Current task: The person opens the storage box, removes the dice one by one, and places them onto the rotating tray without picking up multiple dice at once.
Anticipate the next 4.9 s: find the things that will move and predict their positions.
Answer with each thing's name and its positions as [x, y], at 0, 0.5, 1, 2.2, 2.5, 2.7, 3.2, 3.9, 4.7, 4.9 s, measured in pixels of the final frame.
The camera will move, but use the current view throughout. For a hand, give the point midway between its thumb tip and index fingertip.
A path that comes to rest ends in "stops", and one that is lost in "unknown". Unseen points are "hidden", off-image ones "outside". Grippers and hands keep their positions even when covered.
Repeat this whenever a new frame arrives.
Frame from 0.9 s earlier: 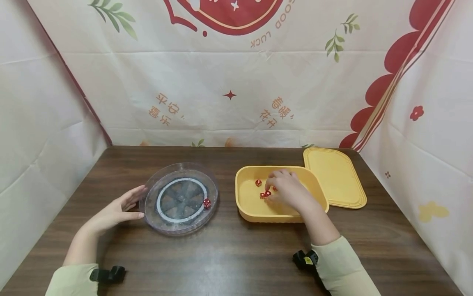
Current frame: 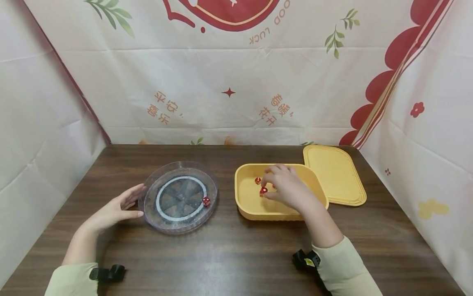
red die with white pips: [264, 190] [256, 189] [243, 187] [217, 189] [211, 193] [208, 194] [202, 199] [196, 203] [200, 215] [200, 215]
right hand: [270, 192] [262, 191] [250, 189] [224, 192] [218, 194] [215, 195] [209, 201] [203, 206] stops

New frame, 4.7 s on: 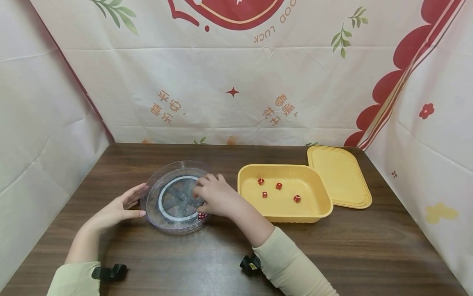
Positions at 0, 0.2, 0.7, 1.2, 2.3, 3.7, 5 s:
right hand: [203, 205] [204, 205] [208, 202] [219, 198] [257, 191] [270, 193] [272, 198]

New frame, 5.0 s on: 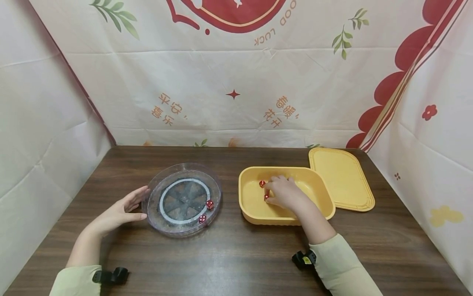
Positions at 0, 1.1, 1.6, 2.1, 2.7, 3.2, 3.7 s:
red die with white pips: [266, 197] [263, 195] [261, 195] [255, 194] [244, 193] [232, 191] [220, 190]
right hand: [273, 200] [270, 198] [268, 198] [263, 198] [253, 195] [239, 193] [227, 191]

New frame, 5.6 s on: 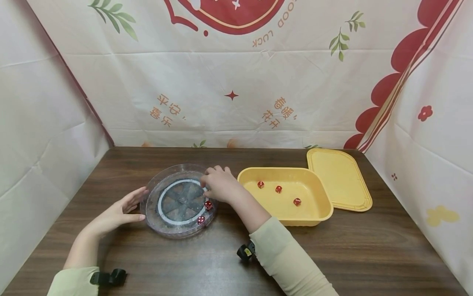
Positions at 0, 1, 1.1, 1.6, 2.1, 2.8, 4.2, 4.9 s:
right hand: [210, 192] [215, 193] [216, 193] [227, 192] [237, 191] [249, 191] [276, 191] [284, 191]

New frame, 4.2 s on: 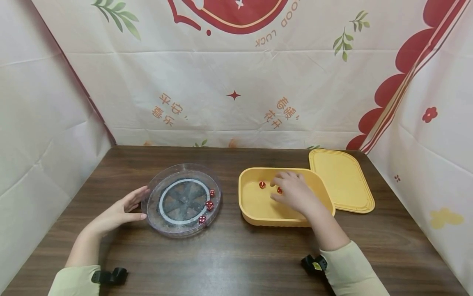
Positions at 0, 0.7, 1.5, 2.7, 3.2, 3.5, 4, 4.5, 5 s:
right hand: [278, 191] [286, 191] [285, 191] [289, 197] [289, 196] [288, 195] [285, 193] [283, 191] [276, 188]

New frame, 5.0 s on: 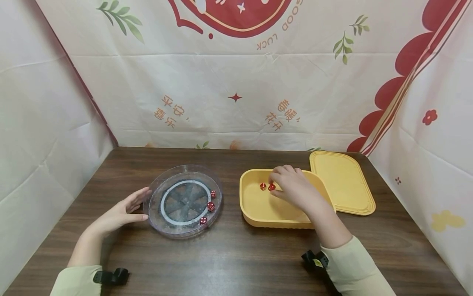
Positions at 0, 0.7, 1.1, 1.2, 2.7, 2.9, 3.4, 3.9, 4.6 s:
red die with white pips: [272, 187] [257, 183] [245, 181] [243, 180] [209, 190] [205, 193] [199, 198] [197, 201] [197, 218]
right hand: [277, 189] [263, 187] [252, 184] [250, 184] [216, 194] [211, 195] [206, 201] [204, 203] [203, 203]

